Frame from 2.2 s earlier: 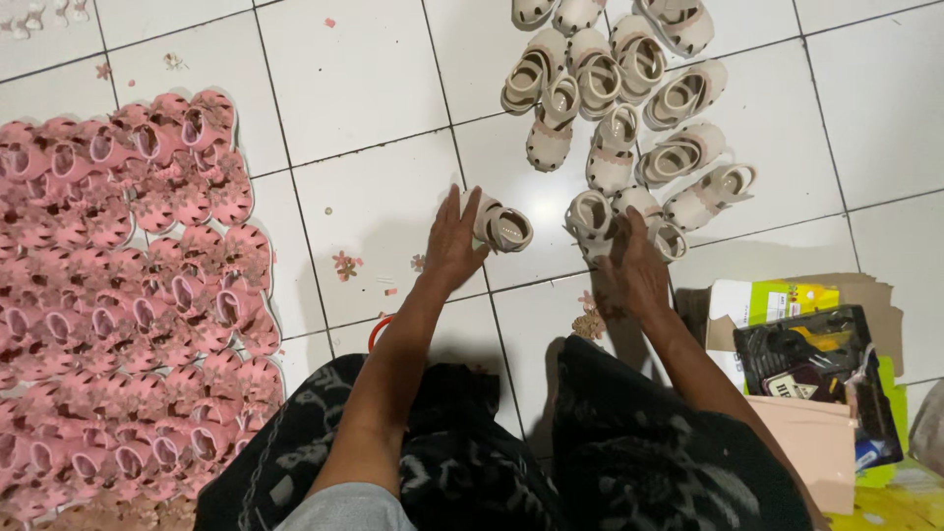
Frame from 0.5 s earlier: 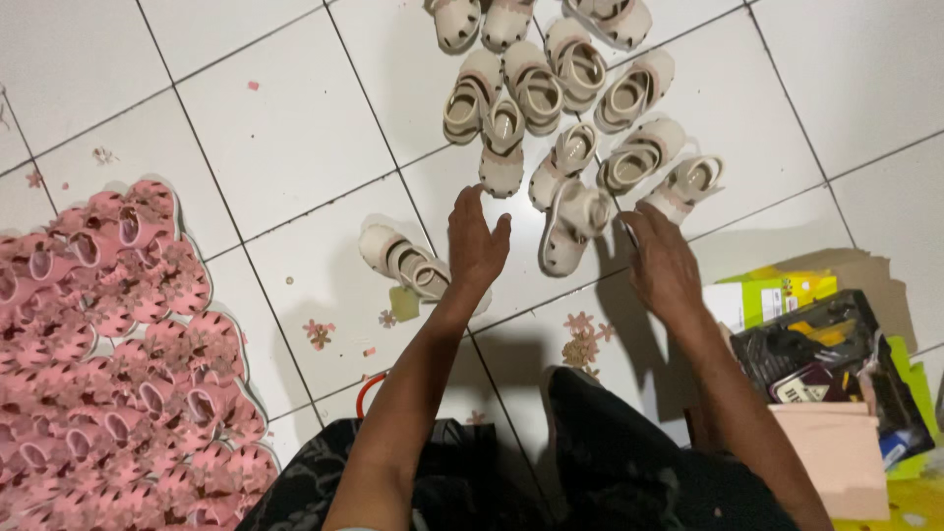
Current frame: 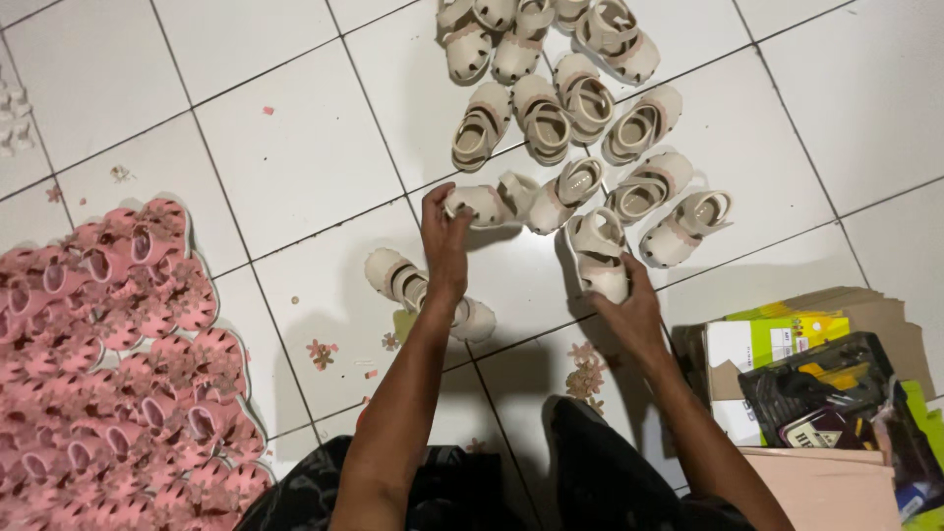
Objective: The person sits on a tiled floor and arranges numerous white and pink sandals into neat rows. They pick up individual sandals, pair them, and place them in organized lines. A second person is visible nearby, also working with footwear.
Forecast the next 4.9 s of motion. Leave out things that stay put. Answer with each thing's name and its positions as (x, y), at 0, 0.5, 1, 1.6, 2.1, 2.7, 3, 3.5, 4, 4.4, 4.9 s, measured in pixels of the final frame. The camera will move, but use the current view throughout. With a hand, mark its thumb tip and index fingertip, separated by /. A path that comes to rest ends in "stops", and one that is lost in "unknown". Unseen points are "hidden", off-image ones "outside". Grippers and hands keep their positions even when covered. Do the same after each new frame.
white sandal: (395, 276) (395, 276) (395, 276) (399, 264) (345, 250) stops
white sandal: (469, 317) (469, 317) (469, 317) (454, 314) (374, 310) (377, 317) (377, 317) (377, 317) (377, 317) (377, 317) (385, 313)
white sandal: (490, 202) (469, 243) (519, 295) (441, 239) (371, 232) stops
white sandal: (600, 255) (542, 313) (552, 365) (482, 294) (418, 301) stops
white sandal: (563, 196) (563, 196) (563, 196) (563, 196) (559, 194) (503, 290) (502, 294) (505, 288) (476, 285) (457, 253) (450, 265)
white sandal: (652, 186) (652, 186) (652, 186) (652, 186) (652, 186) (634, 198) (574, 261) (596, 283) (552, 311) (522, 302) (480, 313)
left hand: (467, 204)/(457, 177) (418, 222)/(454, 211) (482, 271)/(500, 264) (456, 300)/(433, 279) (384, 301)/(356, 284) (473, 286)/(473, 276) (468, 284)/(473, 277) (464, 276)/(471, 263) (453, 265)/(455, 251) (436, 219)/(440, 204) (447, 230)/(450, 217)
right hand: (576, 291)/(617, 244) (557, 338)/(570, 268) (541, 351)/(546, 303) (454, 278)/(454, 247) (524, 204)/(559, 173) (604, 225)/(615, 189) (586, 294)/(567, 213) (602, 323)/(599, 263) (563, 334)/(565, 271) (530, 321)/(554, 256) (496, 317)/(486, 269)

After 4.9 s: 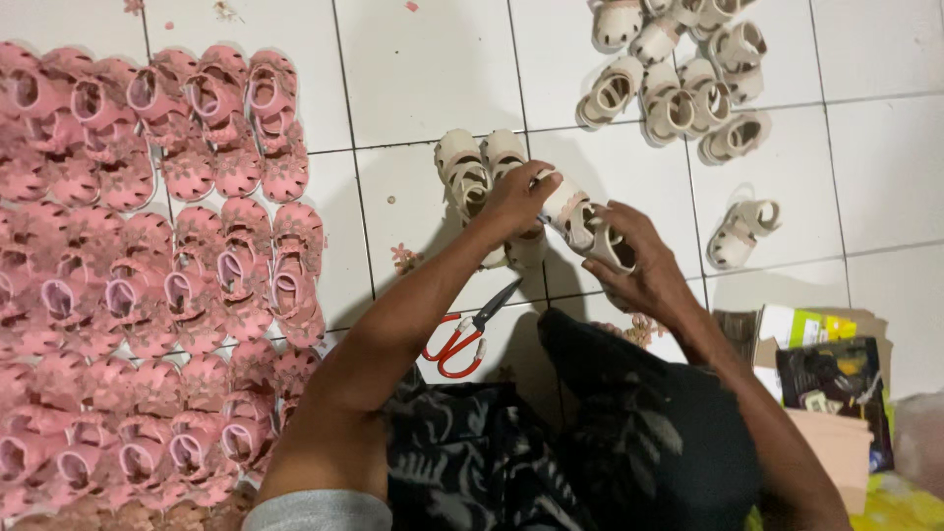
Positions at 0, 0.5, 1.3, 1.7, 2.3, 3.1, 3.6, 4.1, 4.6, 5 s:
white sandal: (463, 167) (455, 171) (432, 148) stops
white sandal: (480, 237) (478, 238) (466, 220) (460, 210) stops
white sandal: (568, 207) (549, 176) (523, 142) stops
white sandal: (614, 248) (574, 221) (551, 196) stops
white sandal: (609, 93) (609, 93) (584, 153) (583, 170) (579, 167) (547, 155) (542, 125) stops
white sandal: (665, 103) (665, 103) (665, 103) (651, 172) (621, 228) (609, 191) (574, 189) (578, 182) stops
white sandal: (742, 233) (742, 233) (742, 233) (742, 233) (742, 233) (742, 233) (737, 235) (678, 245) (602, 245) (603, 231)
white sandal: (733, 137) (733, 137) (733, 137) (733, 137) (733, 137) (733, 137) (733, 137) (733, 137) (674, 193) (690, 220)
left hand: (562, 176)/(553, 169) (473, 207)/(433, 186) (489, 200)/(476, 176) (578, 214)/(583, 170) (578, 208)/(586, 168) (572, 189)/(568, 184) (554, 173)/(541, 149) (655, 284)/(642, 228) (588, 263)/(578, 236) (586, 248)/(579, 225)
right hand: (592, 263)/(599, 218) (541, 224)/(557, 201) (594, 189)/(594, 158) (632, 197)/(646, 210) (595, 263)/(623, 222) (577, 219)/(603, 182) (710, 230)/(746, 221) (680, 239)/(698, 223) (665, 240)/(685, 168) (688, 249)/(692, 205)

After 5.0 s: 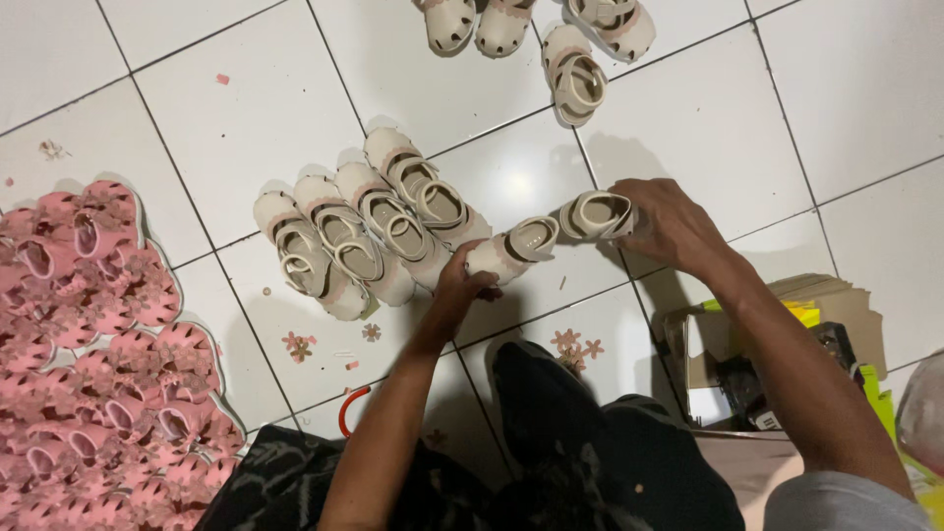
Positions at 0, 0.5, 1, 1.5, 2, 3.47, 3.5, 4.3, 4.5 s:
white sandal: (512, 249) (508, 244) (484, 151) (457, 138) stops
white sandal: (603, 215) (592, 239) (542, 187) (497, 192) (497, 192) (497, 192) (497, 192) (497, 192) (485, 183)
white sandal: (574, 74) (574, 74) (574, 74) (584, 81) (587, 185) (597, 168) (596, 168) (499, 118) (493, 115)
white sandal: (614, 24) (614, 24) (614, 24) (614, 24) (610, 9) (634, 228) (634, 228) (537, 172) (534, 161)
left hand: (495, 274)/(494, 242) (486, 262)/(492, 230) (475, 123)/(448, 116) (442, 157)/(425, 135) (486, 219)/(474, 193) (565, 178)/(588, 130) (564, 180)/(589, 132) (352, 268)/(318, 251) (326, 253)/(270, 254)
right hand: (617, 243)/(609, 191) (614, 273)/(603, 220) (535, 225)/(554, 172) (589, 123)/(604, 128) (588, 53)/outside (624, 264)/(673, 219) (623, 261)/(673, 216) (500, 160)/(515, 145) (454, 200)/(509, 138)

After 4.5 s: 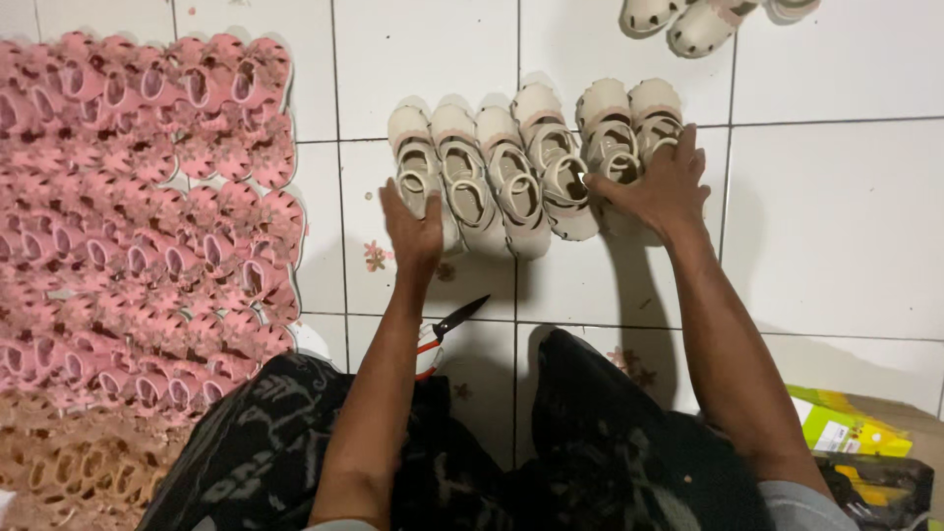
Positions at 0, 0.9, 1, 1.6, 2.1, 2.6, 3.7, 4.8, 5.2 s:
white sandal: (415, 146) (417, 142) (416, 142) (419, 141) (410, 123) outside hidden hidden outside
white sandal: (456, 143) (458, 139) (457, 139) (459, 143) (445, 125) outside hidden hidden outside
white sandal: (501, 145) (502, 142) (501, 142) (501, 149) (485, 141) outside hidden hidden outside
white sandal: (522, 215) (526, 216) (525, 217) (515, 232) (496, 238) (207, 186) hidden hidden outside
white sandal: (543, 122) (543, 124) (542, 125) (552, 126) (571, 94) outside hidden outside outside
white sandal: (569, 198) (571, 198) (571, 199) (577, 202) (556, 202) (468, 71) hidden hidden hidden
white sandal: (606, 119) (596, 114) (595, 114) (596, 114) (596, 100) hidden hidden hidden hidden
white sandal: (658, 115) (650, 101) (649, 101) (648, 102) (634, 116) hidden hidden hidden hidden
white sandal: (676, 177) (677, 185) (676, 185) (682, 184) (629, 214) (632, 122) hidden hidden hidden
left hand: (436, 186)/(386, 167) (522, 181)/(447, 179) (520, 184)/(442, 179) (492, 194)/(466, 175) (471, 197)/(456, 173) (214, 109)/(160, 47) unknown
right hand: (580, 184)/(657, 145) (571, 159)/(640, 131) (569, 166)/(641, 135) (587, 164)/(643, 136) (579, 150)/(601, 179) outside/(585, 7) unknown

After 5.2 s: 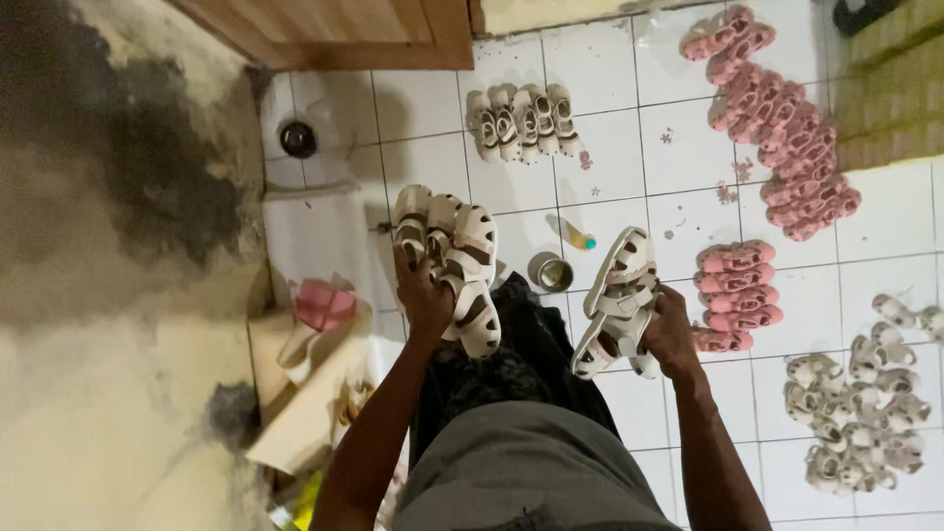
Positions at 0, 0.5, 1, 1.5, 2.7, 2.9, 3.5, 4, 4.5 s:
white sandal: (411, 220) (408, 151) (435, 118) (435, 118) (435, 118) (435, 118) hidden hidden hidden
white sandal: (443, 226) (432, 148) (453, 118) (456, 119) (456, 119) (456, 119) hidden hidden hidden
white sandal: (472, 245) (455, 159) (472, 123) (475, 124) (475, 124) (475, 124) hidden hidden hidden
white sandal: (476, 320) (461, 210) (477, 158) (479, 152) hidden hidden hidden hidden hidden
white sandal: (624, 273) (603, 205) (604, 123) (591, 108) (591, 108) (591, 108) hidden hidden hidden
white sandal: (602, 342) (578, 243) (601, 145) (594, 131) hidden hidden hidden hidden hidden
white sandal: hidden hidden (613, 110) (606, 92) hidden hidden hidden hidden hidden
white sandal: hidden hidden (646, 119) (627, 113) (627, 113) (627, 113) hidden hidden hidden
white sandal: hidden hidden (631, 135) (630, 116) hidden hidden hidden hidden hidden
left hand: (440, 290)/(430, 263) (437, 180)/(426, 166) (466, 137)/(449, 119) (444, 158)/(425, 134) (569, 324)/(597, 308) (602, 354)/(628, 334) (801, 328)/(827, 307) outside outside
right hand: (627, 311)/(630, 307) (606, 219)/(619, 213) (605, 126)/(622, 107) (553, 166)/(560, 171) (497, 460)/(509, 463) (547, 500)/(560, 503) (773, 507)/(774, 518) (873, 481)/(865, 498) outside

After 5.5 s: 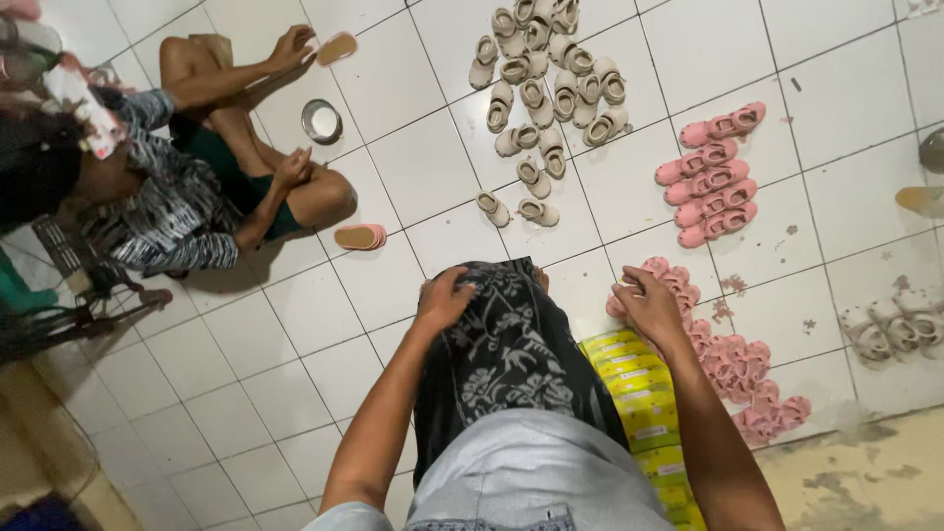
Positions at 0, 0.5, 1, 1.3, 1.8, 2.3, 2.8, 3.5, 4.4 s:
white sandal: (538, 212) (538, 212) (533, 217) (538, 216) (521, 215) (501, 214) stops
white sandal: (552, 152) (552, 152) (552, 152) (552, 152) (552, 152) (552, 152) (552, 152) (581, 215) (558, 198)
left hand: (472, 285)/(463, 270) (500, 233)/(485, 224) (518, 219)/(483, 208) (507, 225)/(497, 197) (485, 220)/(491, 197) (466, 216)/(473, 194) (477, 194)/(475, 177) (533, 199)/(532, 176) (514, 189)/(531, 171)
right hand: (617, 288)/(627, 270) (537, 228)/(553, 209) (530, 230)/(547, 196) (546, 233)/(556, 206) (539, 230)/(539, 205) (514, 229)/(513, 204) (529, 210)/(551, 186) (574, 236)/(606, 211) (565, 217)/(577, 188)

